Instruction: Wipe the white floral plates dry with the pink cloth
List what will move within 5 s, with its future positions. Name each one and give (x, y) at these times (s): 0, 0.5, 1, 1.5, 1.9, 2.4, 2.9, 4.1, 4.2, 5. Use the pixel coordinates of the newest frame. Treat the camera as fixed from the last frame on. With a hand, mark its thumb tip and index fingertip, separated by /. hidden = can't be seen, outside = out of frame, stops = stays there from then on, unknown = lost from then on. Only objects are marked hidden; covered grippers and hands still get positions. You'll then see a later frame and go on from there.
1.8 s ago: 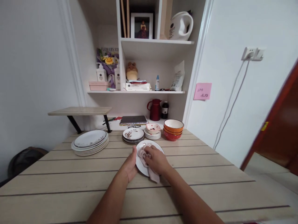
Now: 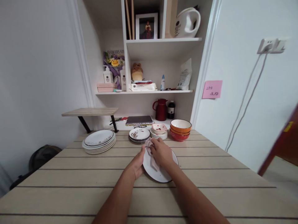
white floral plate: (160, 164) (161, 167) (161, 163) (160, 166) (160, 163) (152, 155) (157, 157) (153, 156) stops
pink cloth: (151, 153) (162, 163) (152, 158) (156, 155) (159, 159) (151, 163) (158, 149) (157, 160) (155, 162) (158, 162)
left hand: (146, 146)/(155, 148) (147, 148)/(157, 152) (146, 146)/(155, 149) (147, 147)/(156, 150) (147, 147)/(155, 149) (140, 146)/(150, 146) (144, 146)/(152, 146) (141, 146)/(148, 146) stops
right hand: (152, 146)/(151, 143) (163, 155)/(159, 150) (152, 152)/(148, 148) (159, 148)/(156, 142) (158, 153)/(154, 147) (157, 168)/(151, 163) (160, 151)/(159, 146) (160, 164)/(157, 158) (158, 166)/(155, 160) (161, 167)/(158, 161)

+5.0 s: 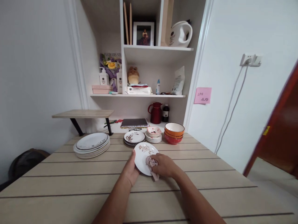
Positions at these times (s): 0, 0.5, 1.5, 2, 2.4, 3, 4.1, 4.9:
white floral plate: (147, 159) (154, 164) (153, 169) (152, 165) (143, 158) (153, 164) (152, 163) (149, 160)
pink cloth: (152, 166) (151, 149) (147, 154) (152, 153) (150, 163) (150, 150) (147, 150) (146, 154)
left hand: (136, 149)/(143, 148) (144, 151)/(149, 151) (145, 151)/(150, 153) (144, 152)/(148, 152) (137, 151)/(141, 150) (143, 150)/(150, 151) (140, 149)/(148, 149) (137, 148)/(147, 149)
right hand: (155, 170)/(152, 164) (153, 153)/(152, 146) (149, 157)/(146, 151) (156, 157)/(155, 151) (154, 168)/(150, 161) (153, 154)/(151, 147) (152, 154)/(148, 149) (150, 158)/(147, 151)

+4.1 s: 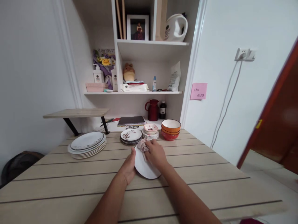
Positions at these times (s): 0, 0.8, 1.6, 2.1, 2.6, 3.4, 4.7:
white floral plate: (148, 161) (146, 158) (145, 158) (140, 154) (136, 153) (144, 157) (155, 148)
pink cloth: (143, 147) (142, 152) (143, 148) (136, 165) (149, 152) (148, 145) (164, 143)
left hand: (136, 147)/(145, 147) (133, 146)/(143, 147) (133, 146)/(141, 147) (128, 146)/(138, 146) (125, 147)/(130, 145) (137, 149)/(139, 146) (140, 158)/(143, 142)
right hand: (148, 151)/(145, 147) (146, 155)/(143, 149) (146, 151)/(144, 147) (139, 168)/(135, 163) (154, 156)/(152, 151) (151, 147)/(150, 141) (162, 145)/(164, 141)

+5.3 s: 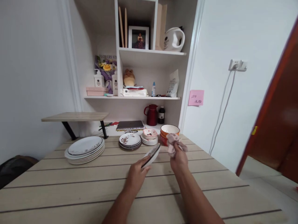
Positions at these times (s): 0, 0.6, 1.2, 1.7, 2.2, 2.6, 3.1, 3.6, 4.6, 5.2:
white floral plate: (151, 156) (153, 162) (152, 164) (146, 159) (130, 148) (144, 154) (153, 155) (148, 152) (146, 161) (142, 161)
pink cloth: (175, 144) (168, 145) (142, 155) (151, 147) (160, 146) (158, 145) hidden hidden (167, 144) (148, 162)
left hand: (150, 166)/(151, 158) (150, 163)/(151, 159) (151, 165)/(149, 158) (142, 157)/(143, 152) (125, 151)/(124, 145) (139, 155)/(141, 150) (146, 169)/(157, 159) (127, 151)/(126, 148) (140, 161)/(140, 157) (137, 161)/(137, 156)
right hand: (172, 142)/(174, 142) (167, 145)/(167, 140) (144, 160)/(137, 154) (152, 149)/(147, 145) (161, 147)/(160, 140) (157, 147)/(154, 143) (162, 146)/(156, 146) (155, 153)/(155, 141) (170, 144)/(175, 136) (151, 156)/(147, 153)

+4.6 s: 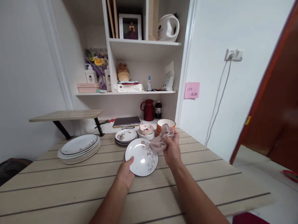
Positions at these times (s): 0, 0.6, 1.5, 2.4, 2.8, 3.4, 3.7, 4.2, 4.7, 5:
white floral plate: (142, 157) (137, 157) (141, 156) (142, 157) (145, 158) (140, 157) (139, 157) (142, 157) (138, 157) (146, 161)
pink cloth: (162, 139) (144, 157) (146, 149) (148, 151) (137, 161) (147, 154) (142, 162) (138, 153) (143, 163) (137, 158)
left hand: (136, 157)/(136, 153) (133, 157)/(133, 152) (134, 152)/(135, 149) (129, 149)/(136, 149) (128, 149)/(139, 148) (130, 150)/(134, 149) (128, 150)/(134, 148) (131, 149)/(137, 147) (127, 150)/(134, 148) (132, 149)/(140, 149)
right hand: (164, 139)/(170, 130) (147, 151)/(143, 148) (148, 151)/(144, 146) (149, 153)/(146, 148) (137, 164)/(130, 158) (148, 154)/(145, 149) (143, 163)/(139, 156) (139, 154)/(136, 146) (144, 165)/(141, 157) (138, 159)/(132, 150)

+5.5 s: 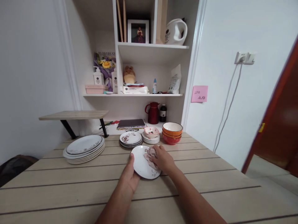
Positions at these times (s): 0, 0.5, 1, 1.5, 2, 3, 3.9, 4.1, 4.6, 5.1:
white floral plate: (146, 162) (144, 162) (146, 161) (141, 159) (143, 160) (142, 160) (141, 158) (145, 159) (147, 161) (148, 162)
pink cloth: (151, 157) (145, 169) (147, 153) (140, 164) (150, 156) (149, 170) (152, 161) (143, 172) (153, 152) (141, 152)
left hand: (135, 153)/(141, 153) (139, 158)/(139, 151) (142, 158)/(143, 154) (134, 152)/(140, 150) stops
right hand: (152, 158)/(152, 151) (147, 172)/(138, 158) (152, 156)/(147, 148) (143, 170)/(136, 163) (155, 160)/(148, 154) (152, 171)/(146, 167) (152, 164)/(151, 160) (145, 173)/(139, 168) (152, 152)/(152, 147) (142, 157)/(138, 147)

